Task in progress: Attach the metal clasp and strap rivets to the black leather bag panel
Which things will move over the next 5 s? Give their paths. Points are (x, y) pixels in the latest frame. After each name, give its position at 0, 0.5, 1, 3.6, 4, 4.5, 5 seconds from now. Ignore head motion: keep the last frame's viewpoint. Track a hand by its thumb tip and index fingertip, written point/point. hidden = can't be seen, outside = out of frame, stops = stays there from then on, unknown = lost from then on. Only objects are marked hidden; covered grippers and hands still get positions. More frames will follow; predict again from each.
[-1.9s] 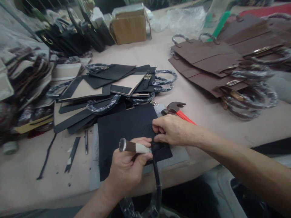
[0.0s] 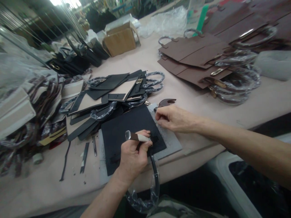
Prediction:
two-pronged metal punch with taped shaft: (138, 137) (142, 135) (146, 132) (147, 126) (146, 126) (66, 159) (66, 161)
claw hammer with red and black handle: (169, 103) (196, 124) (209, 132) hidden (208, 131) stops
left hand: (148, 140)/(150, 138) (150, 140)/(153, 139) (151, 140)/(153, 137) (155, 138)/(155, 136) (149, 137)/(151, 136) (69, 162)/(84, 154) (74, 166)/(74, 168)
right hand: (162, 120)/(160, 121) (185, 123)/(189, 122) (185, 118)/(191, 125) unknown

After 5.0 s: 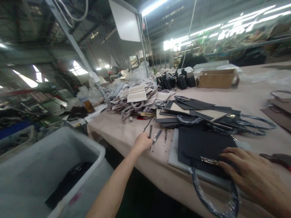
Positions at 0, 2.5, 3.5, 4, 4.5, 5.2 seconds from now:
two-pronged metal punch with taped shaft: (151, 133) (116, 188) outside outside outside outside
left hand: (153, 139)/(150, 140) (119, 197)/(121, 200) outside outside outside outside

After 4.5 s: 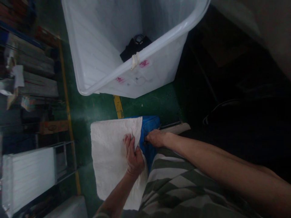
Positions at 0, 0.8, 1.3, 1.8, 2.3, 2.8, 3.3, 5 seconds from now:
two-pronged metal punch with taped shaft: (147, 140) (146, 140) (147, 140) (147, 138) (152, 141) (171, 139) (214, 162) hidden
left hand: (136, 147)/(135, 138) (143, 148)/(139, 136) (146, 147)/(138, 135) (145, 146)/(139, 135) (145, 147)/(139, 136) (181, 165)/(154, 122) (204, 177)/(182, 115) outside

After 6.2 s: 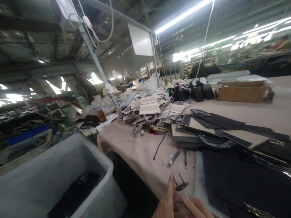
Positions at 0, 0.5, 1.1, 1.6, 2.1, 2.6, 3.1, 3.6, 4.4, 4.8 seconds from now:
two-pronged metal punch with taped shaft: hidden hidden outside outside (203, 175) (173, 148) (181, 159) (182, 164) (182, 164) (177, 161)
black leather bag panel with handle and clasp straps: (250, 185) (250, 185) (250, 185) (250, 185) (250, 185) (250, 185) (250, 185) (260, 200) (264, 200) (266, 198)
left hand: (189, 209)/(171, 175) (199, 200)/(187, 172) outside outside (207, 173)/(203, 173) (174, 155)/(173, 151) (177, 163)/(177, 159) (219, 201)/(227, 209) (215, 197)/(228, 200) (168, 157)/(168, 155)

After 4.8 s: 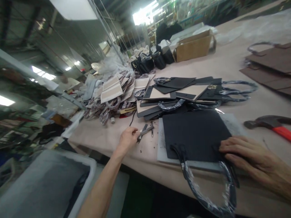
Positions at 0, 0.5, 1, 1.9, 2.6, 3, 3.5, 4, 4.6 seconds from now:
two-pronged metal punch with taped shaft: (145, 133) (141, 134) (151, 129) (146, 130) (145, 134) stops
flat dark metal chisel: (143, 130) (143, 130) (143, 130) (143, 130) (143, 130) (138, 132) (155, 125) (181, 134) (183, 139)
left hand: (138, 132)/(138, 130) (142, 133)/(141, 134) (152, 133)/(151, 133) (146, 135)/(145, 134) (137, 131)/(135, 129) (139, 135)/(136, 134) (157, 127)/(154, 126) (187, 141)/(184, 135) (188, 144)/(191, 141)

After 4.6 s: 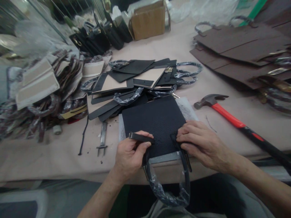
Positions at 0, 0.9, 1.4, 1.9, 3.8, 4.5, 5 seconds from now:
claw hammer with red and black handle: (243, 129) (243, 129) (243, 129) (243, 129) (281, 127) (255, 145) (235, 159)
flat dark metal chisel: (141, 138) (146, 140) (147, 143) (149, 147) (157, 164) (149, 157) (151, 164)
left hand: (147, 141)/(150, 136) (149, 142)/(152, 138) (150, 143)/(152, 139) (151, 143)/(153, 139) (155, 143)/(158, 140) stops
right hand: (182, 144)/(178, 143) (182, 145)/(178, 144) (183, 145)/(179, 144) (183, 145)/(179, 144) (259, 121)/(260, 136) unknown

